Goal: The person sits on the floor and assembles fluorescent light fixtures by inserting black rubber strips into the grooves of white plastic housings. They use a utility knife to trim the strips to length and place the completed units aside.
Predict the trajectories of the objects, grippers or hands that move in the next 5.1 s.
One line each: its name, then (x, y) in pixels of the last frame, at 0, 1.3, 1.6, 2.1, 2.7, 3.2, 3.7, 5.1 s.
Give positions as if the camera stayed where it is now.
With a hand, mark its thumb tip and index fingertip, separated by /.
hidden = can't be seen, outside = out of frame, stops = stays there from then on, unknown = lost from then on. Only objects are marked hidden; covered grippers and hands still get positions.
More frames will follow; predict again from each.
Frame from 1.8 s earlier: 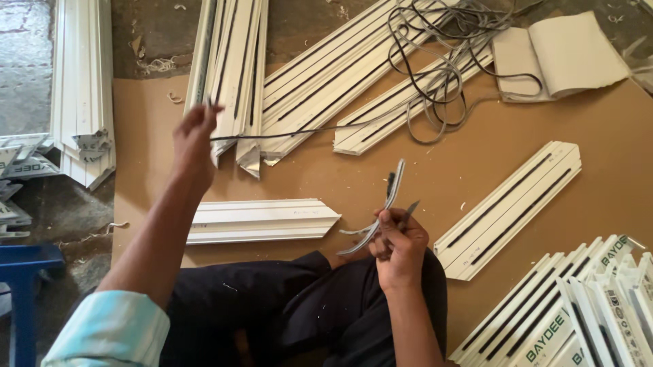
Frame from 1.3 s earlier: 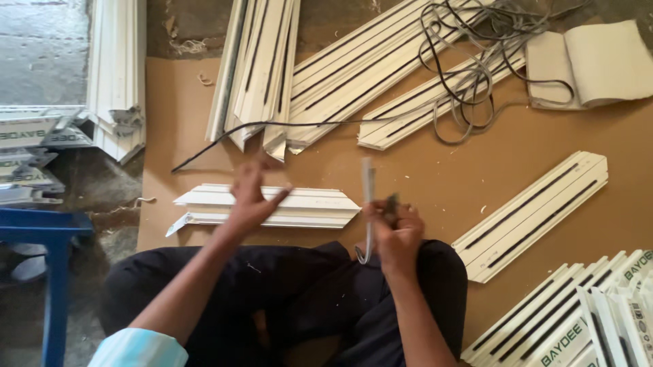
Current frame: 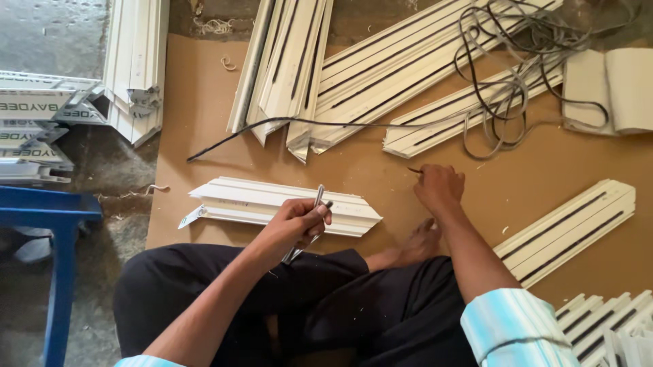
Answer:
short black seal strip: (308, 230) (325, 222) (421, 170) (417, 184) (399, 195) (421, 203) (404, 184) (432, 170)
short black seal strip: (307, 226) (308, 232) (270, 190) (247, 217) (260, 213) (271, 216) (267, 212) (270, 217)
small utility knife: (423, 173) (420, 193) stops
left hand: (326, 208)/(325, 225) (342, 205)/(344, 220) (293, 173)/(298, 172) (315, 216)/(297, 188) (317, 206)/(308, 190) (320, 249)/(323, 182) (322, 223)/(301, 177) (314, 226)/(304, 181)
right hand: (419, 179)/(422, 174) (345, 206)/(344, 201) (486, 166)/(486, 164) (417, 176)/(412, 172) (385, 196)/(381, 195) (387, 206)/(383, 201) (383, 183)/(380, 180) (374, 182)/(369, 183)

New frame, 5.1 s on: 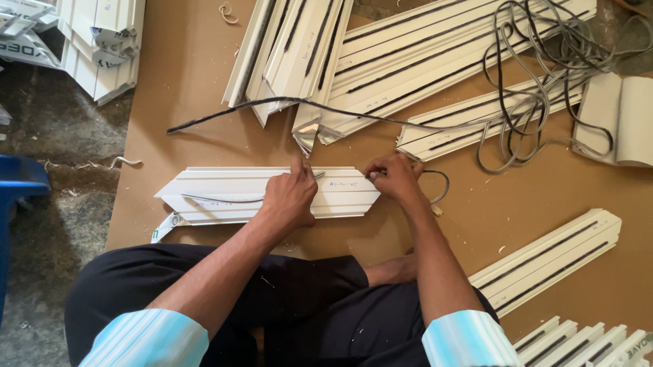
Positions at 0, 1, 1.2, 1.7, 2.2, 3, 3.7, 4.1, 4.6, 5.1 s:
short black seal strip: (434, 172) (423, 171) (421, 182) (415, 190) (400, 181) (400, 179) (405, 179) (407, 181) (405, 182) (400, 177)

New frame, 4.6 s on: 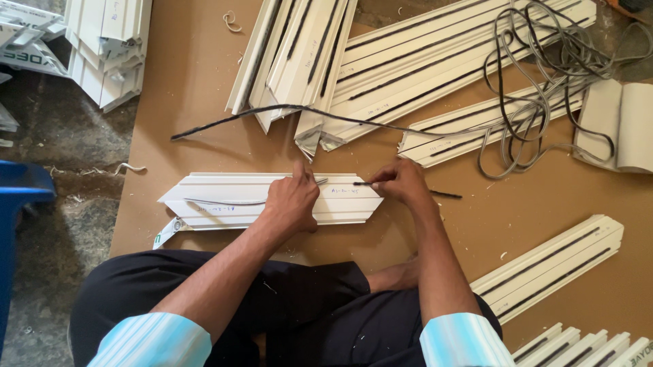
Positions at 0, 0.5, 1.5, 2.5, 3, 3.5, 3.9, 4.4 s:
short white mitred plastic profile: (269, 199) (270, 199) (263, 201) (266, 190) (262, 187) (266, 188) (265, 196) (265, 196)
short black seal strip: (406, 188) (401, 183) (361, 184) (307, 179) (262, 177) stops
short black seal strip: (258, 203) (259, 203) (244, 197) (229, 155) (178, 148) (184, 140) (288, 203) (311, 199)
left hand: (307, 225)/(299, 180) (308, 226)/(301, 180) (313, 212)/(300, 179) (265, 178)/(250, 166) (215, 175)/(199, 156) (236, 152)/(210, 143) (332, 181)/(327, 186) (340, 183)/(344, 207)
right hand: (377, 187)/(373, 179) (368, 185)/(366, 176) (310, 188)/(324, 152) (331, 233)/(323, 182) (323, 227)/(318, 174) (330, 223)/(324, 177) (332, 191)/(333, 175) (348, 178)/(345, 177)

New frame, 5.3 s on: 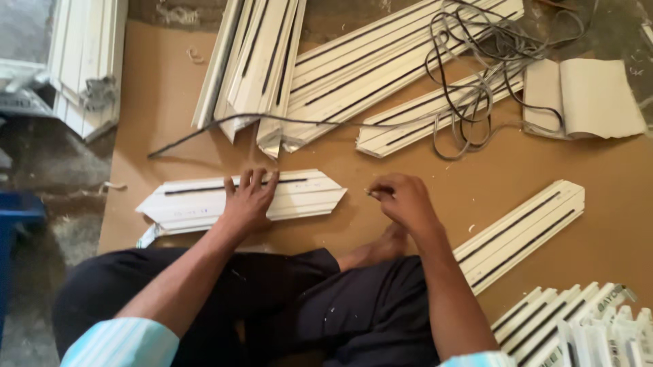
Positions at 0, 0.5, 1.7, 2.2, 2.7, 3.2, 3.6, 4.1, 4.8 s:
short black seal strip: (403, 199) (403, 201) (399, 199) (399, 198) (400, 198) (397, 199) (393, 199) (391, 193) (384, 190)
right hand: (376, 195)/(373, 188) (353, 206)/(350, 205) (349, 200)/(348, 197) (347, 201)/(347, 197) (348, 200)/(347, 197) (344, 197)/(346, 193) (336, 193)/(353, 171) (342, 198)/(352, 173) (330, 202)/(360, 145)

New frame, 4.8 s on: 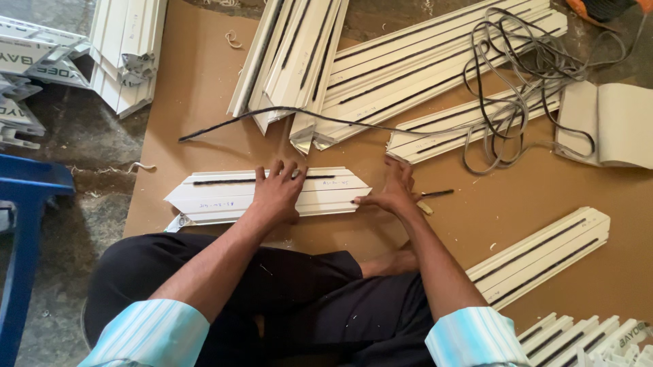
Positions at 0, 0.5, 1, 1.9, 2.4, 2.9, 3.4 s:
short white mitred plastic profile: (267, 195) (265, 196) (261, 196) (261, 189) stops
short black seal strip: (404, 197) (366, 200) (333, 202) (280, 203) (268, 200) stops
left hand: (289, 219)/(303, 168) (287, 220)/(303, 166) (309, 210)/(298, 168) (267, 207)/(249, 123) (237, 208)/(233, 130) (230, 208)/(230, 140) (236, 215)/(238, 145)
right hand: (349, 202)/(385, 148) (306, 206)/(345, 143) (308, 182)/(345, 138) (310, 202)/(342, 147) (408, 175)/(457, 146) (413, 175)/(456, 152) (415, 174)/(458, 154)

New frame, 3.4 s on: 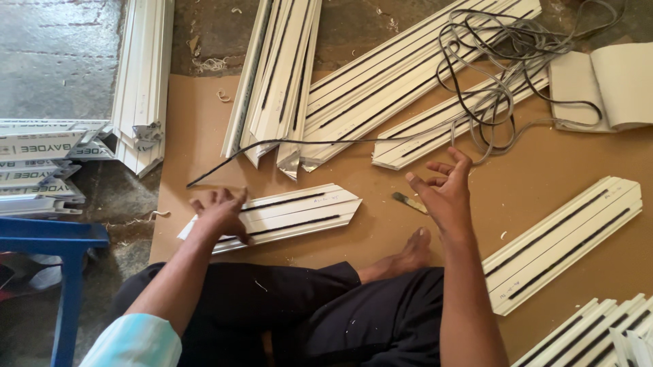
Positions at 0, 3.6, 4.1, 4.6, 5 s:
short white mitred plastic profile: (270, 216) outside outside hidden hidden
left hand: (253, 247)/(248, 184) outside outside outside (36, 258)/outside

